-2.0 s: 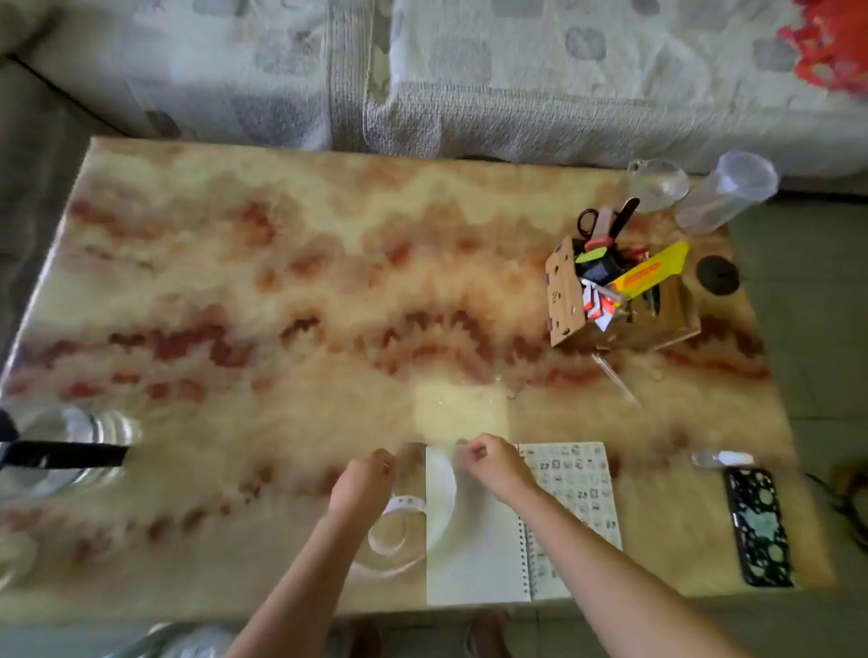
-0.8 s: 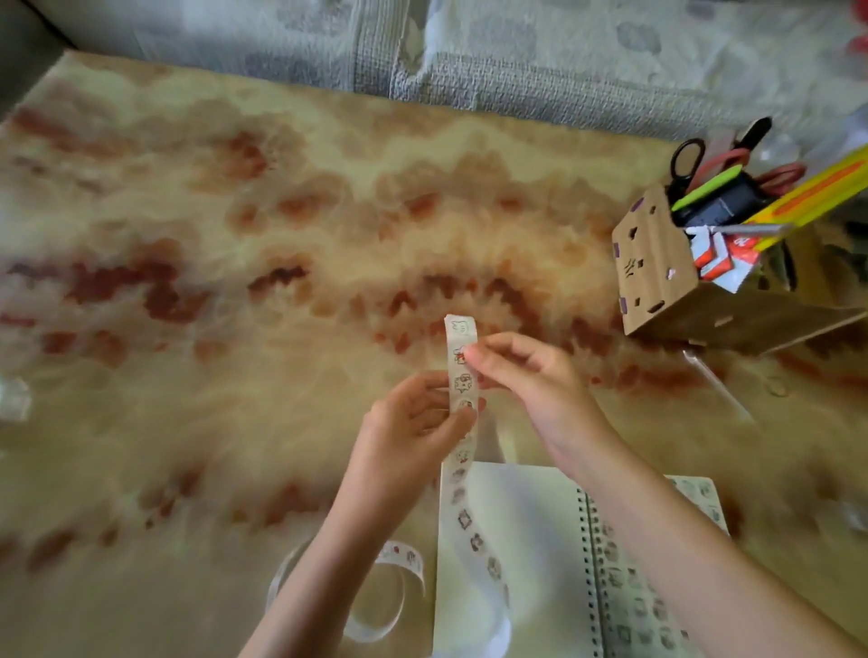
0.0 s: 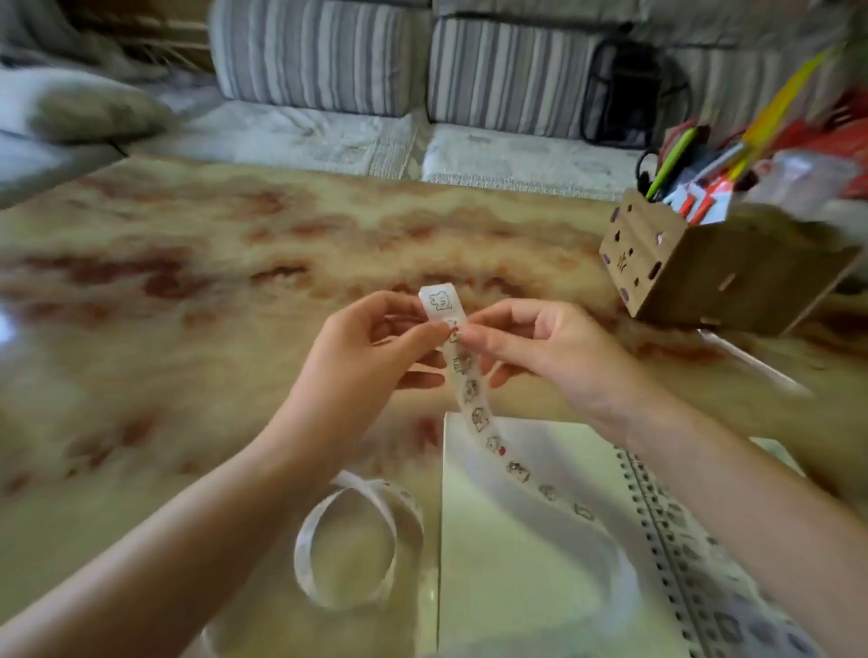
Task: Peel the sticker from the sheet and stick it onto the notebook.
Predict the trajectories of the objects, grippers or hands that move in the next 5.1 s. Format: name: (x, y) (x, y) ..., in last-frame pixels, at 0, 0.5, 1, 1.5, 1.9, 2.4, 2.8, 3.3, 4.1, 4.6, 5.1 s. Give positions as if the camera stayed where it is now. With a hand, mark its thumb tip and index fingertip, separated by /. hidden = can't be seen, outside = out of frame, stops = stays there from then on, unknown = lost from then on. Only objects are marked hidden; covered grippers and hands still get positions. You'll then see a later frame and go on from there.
long white sticker strip: (505, 459) (587, 641) outside outside outside (535, 641) (533, 655) outside outside outside outside
round cartoon sticker: (439, 300) hidden hidden hidden (543, 432) (557, 442) (561, 455) (552, 491) (577, 493) (587, 500) (587, 502)
round cartoon sticker: (452, 332) hidden hidden hidden (522, 458) (557, 487) (559, 495) hidden hidden hidden hidden
left hand: (446, 327)/(442, 319) (392, 487)/(388, 473) (384, 450)/(403, 436) (411, 459)/(440, 396) (527, 531)/(525, 439) (549, 503)/(562, 482) (567, 503)/(569, 495) (555, 516)/(568, 518) (572, 523)/(638, 560) (556, 522)/(597, 529) (551, 526)/(592, 537)
right hand: (461, 338)/(452, 334) (485, 425)/(480, 428) (416, 474)/(412, 479) (520, 428)/(491, 435) (540, 455)/(548, 411) (568, 461)/(581, 427) (580, 466)/(584, 453) (564, 499)/(559, 489) (593, 475)/(595, 502) (599, 553)/(578, 531) (582, 500)/(588, 532)

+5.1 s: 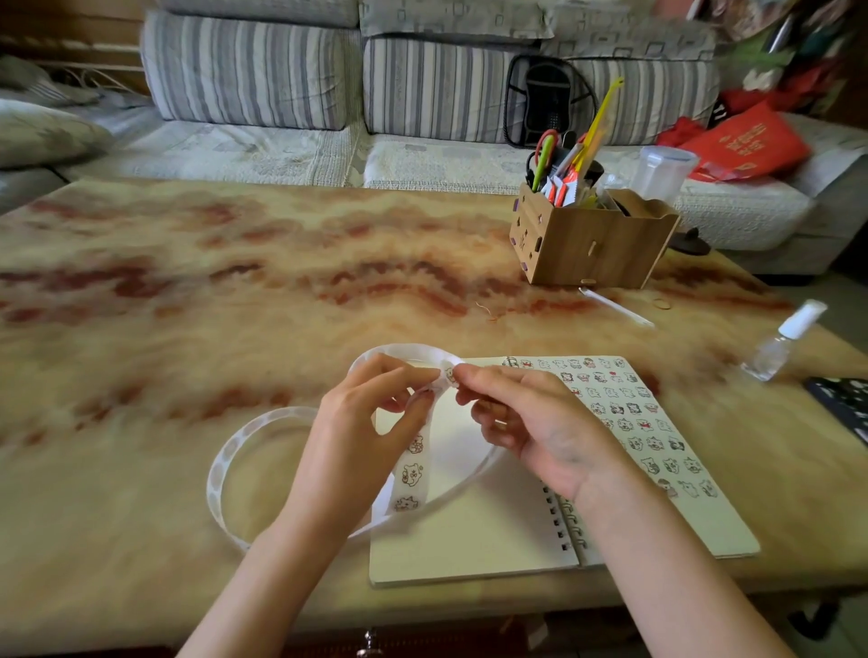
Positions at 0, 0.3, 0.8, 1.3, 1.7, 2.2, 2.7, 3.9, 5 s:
long white sticker strip: (412, 473) (415, 478) (414, 477) (416, 478) (418, 481) (480, 511) (492, 517) stops
round cartoon sticker: (452, 374) (454, 378) (449, 376) (449, 377) (467, 374) (686, 507) (691, 507) (685, 513) (682, 513)
round cartoon sticker: hidden hidden hidden hidden hidden (505, 441) (514, 454) stops
left hand: (435, 398)/(450, 388) (438, 401)/(451, 389) (438, 396)/(447, 381) (438, 397)/(447, 385) (441, 396)/(450, 398) (503, 440)/(505, 400) (516, 458)/(525, 428) stops
right hand: (452, 376)/(450, 389) (456, 382)/(453, 388) (453, 381)/(443, 399) (448, 378)/(448, 392) (468, 378)/(465, 383) (686, 499)/(680, 507) (696, 503)/(690, 508) (683, 506)/(688, 520) (702, 494)/(712, 503)

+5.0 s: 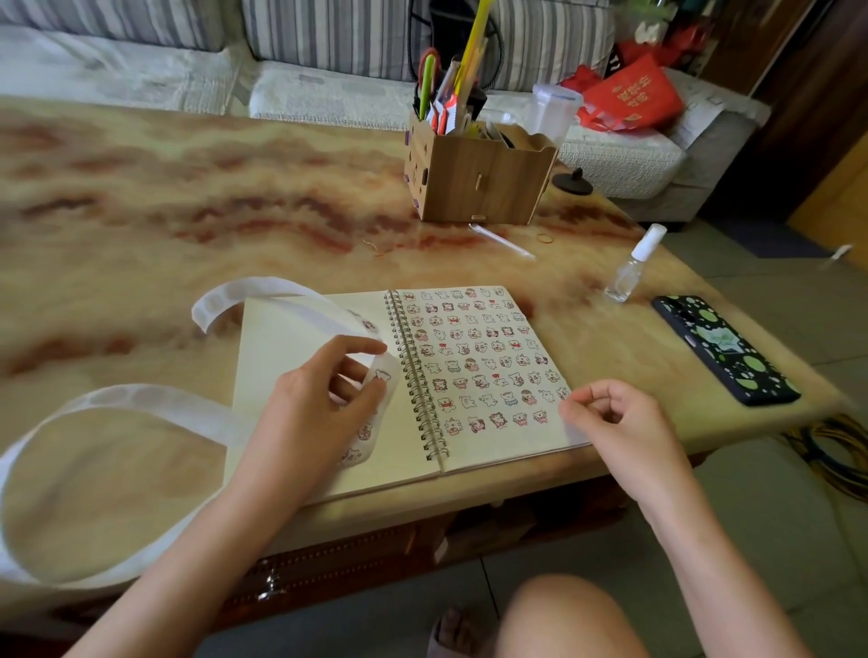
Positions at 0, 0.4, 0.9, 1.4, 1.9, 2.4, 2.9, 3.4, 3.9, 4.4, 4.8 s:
long white sticker strip: (364, 437) (362, 418) (375, 411) (388, 411) (382, 419) (381, 422) (380, 429) (385, 433) (391, 433) stops
round cartoon sticker: (382, 379) (388, 347) (386, 339) (394, 347) (389, 358) (392, 362) (399, 370) (452, 360) (563, 412) stops
round cartoon sticker with red heart: hidden hidden hidden (400, 378) (402, 385) (404, 388) (401, 399) (407, 407) (408, 414) stops
left hand: (383, 381)/(391, 349) (396, 354)/(377, 317) (397, 356)/(389, 341) (410, 361)/(402, 344) (376, 332)/(392, 352) (379, 336)/(399, 350) (388, 346)/(404, 364) (387, 348)/(394, 378) (392, 358)/(399, 383) stops
right hand: (557, 398)/(564, 404) (436, 346)/(436, 344) (402, 343)/(397, 337) (408, 345)/(405, 337) (405, 352)/(405, 345) (406, 356)/(404, 349) (405, 366)/(409, 365) (456, 357)/(456, 357) (559, 408)/(561, 411) stops

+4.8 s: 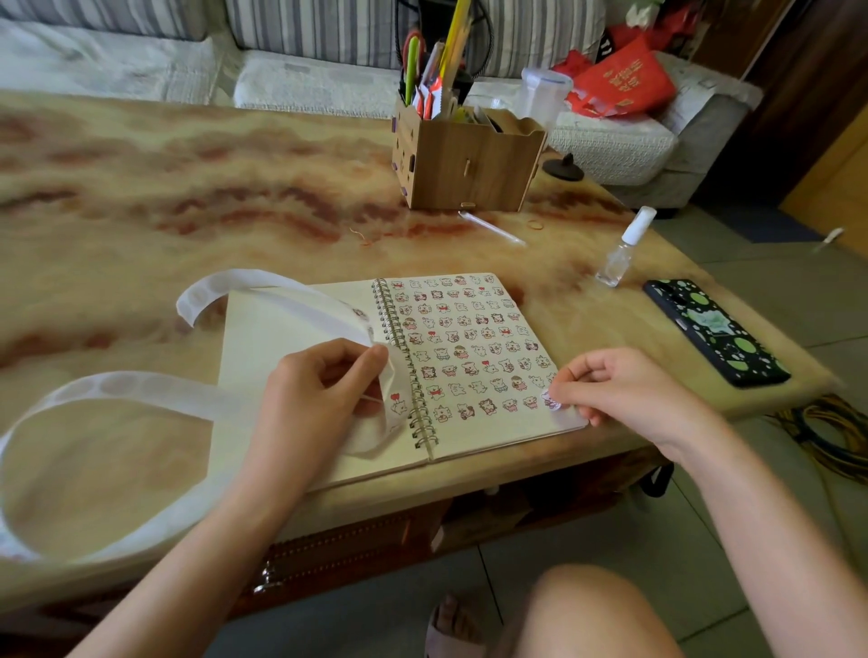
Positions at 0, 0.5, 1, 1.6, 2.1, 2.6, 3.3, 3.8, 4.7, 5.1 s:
long white sticker strip: (380, 426) (381, 426) (380, 427) (380, 429) (378, 411) (384, 396) (394, 405) (396, 404) (398, 403) (402, 390)
round cartoon sticker with red heart: (399, 404) (398, 405) (398, 405) (399, 405) (391, 384) (388, 377) (403, 372) (404, 370) (408, 372) (418, 374)
left hand: (379, 346)/(388, 372) (379, 349)/(388, 376) (380, 348)/(389, 374) (380, 348)/(389, 378) (369, 323)/(380, 354) (369, 324)/(383, 349) (393, 349)/(403, 367) (392, 348)/(400, 371) (397, 351)/(405, 373) (390, 349)/(399, 374)
right hand: (547, 393)/(548, 394) (548, 396)/(560, 384) (550, 385)/(559, 386) (541, 396)/(557, 388) (454, 350)/(450, 346) (398, 373)/(398, 362) (410, 366)/(405, 357) (415, 361)/(412, 356) (410, 368)/(414, 363) (413, 369)/(418, 370)

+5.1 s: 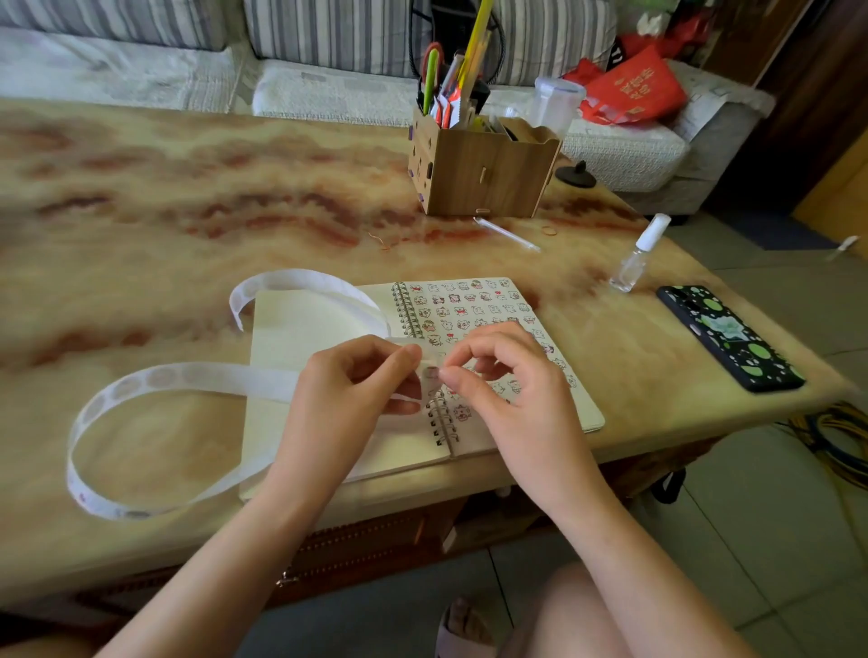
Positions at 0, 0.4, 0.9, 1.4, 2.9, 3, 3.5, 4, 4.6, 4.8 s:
round cartoon sticker with red heart: (442, 373) (575, 379) (586, 396) stops
left hand: (414, 349)/(423, 373) (409, 355)/(414, 379) (408, 357)/(414, 381) (408, 356)/(415, 379) (409, 357)/(415, 381) (407, 356)/(416, 376) (396, 334)/(404, 349) (413, 341)/(418, 366) (415, 357)/(427, 372) (413, 355)/(424, 377)
right hand: (437, 368)/(442, 369) (578, 380)/(573, 381) (584, 392)/(583, 395) (581, 394)/(581, 396) (587, 386)/(594, 386) (590, 372)/(595, 374) (426, 371)/(429, 361) (432, 375)/(428, 364) (432, 378)/(429, 366) (432, 377)/(431, 372)

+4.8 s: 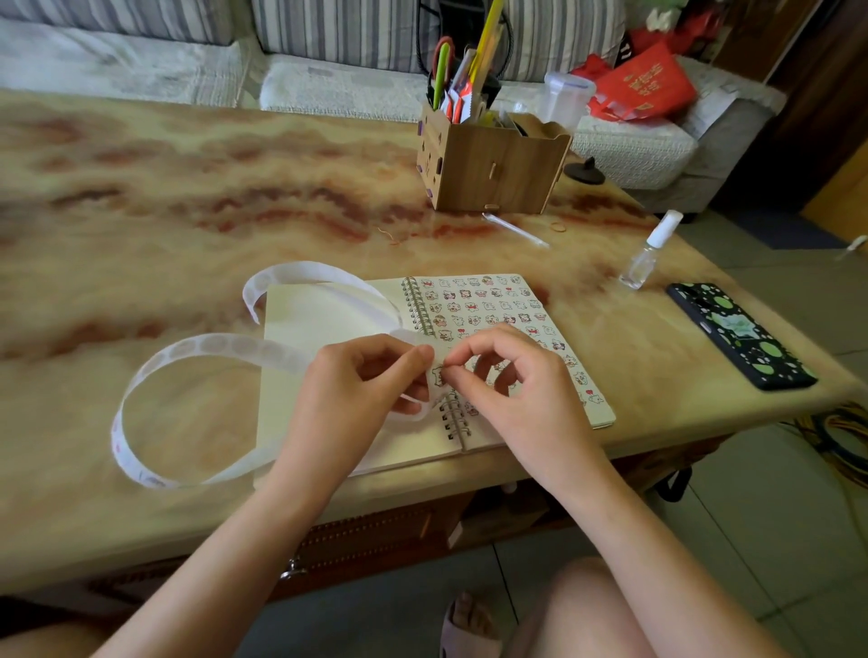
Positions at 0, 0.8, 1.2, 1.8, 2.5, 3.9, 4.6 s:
round cartoon sticker: (441, 376) (484, 428) stops
right hand: (445, 371)/(444, 366) (481, 418)/(481, 420) (477, 420)/(481, 423) (472, 421)/(485, 414) (480, 419)/(492, 400) (451, 361)/(445, 355) (451, 361)/(449, 357)

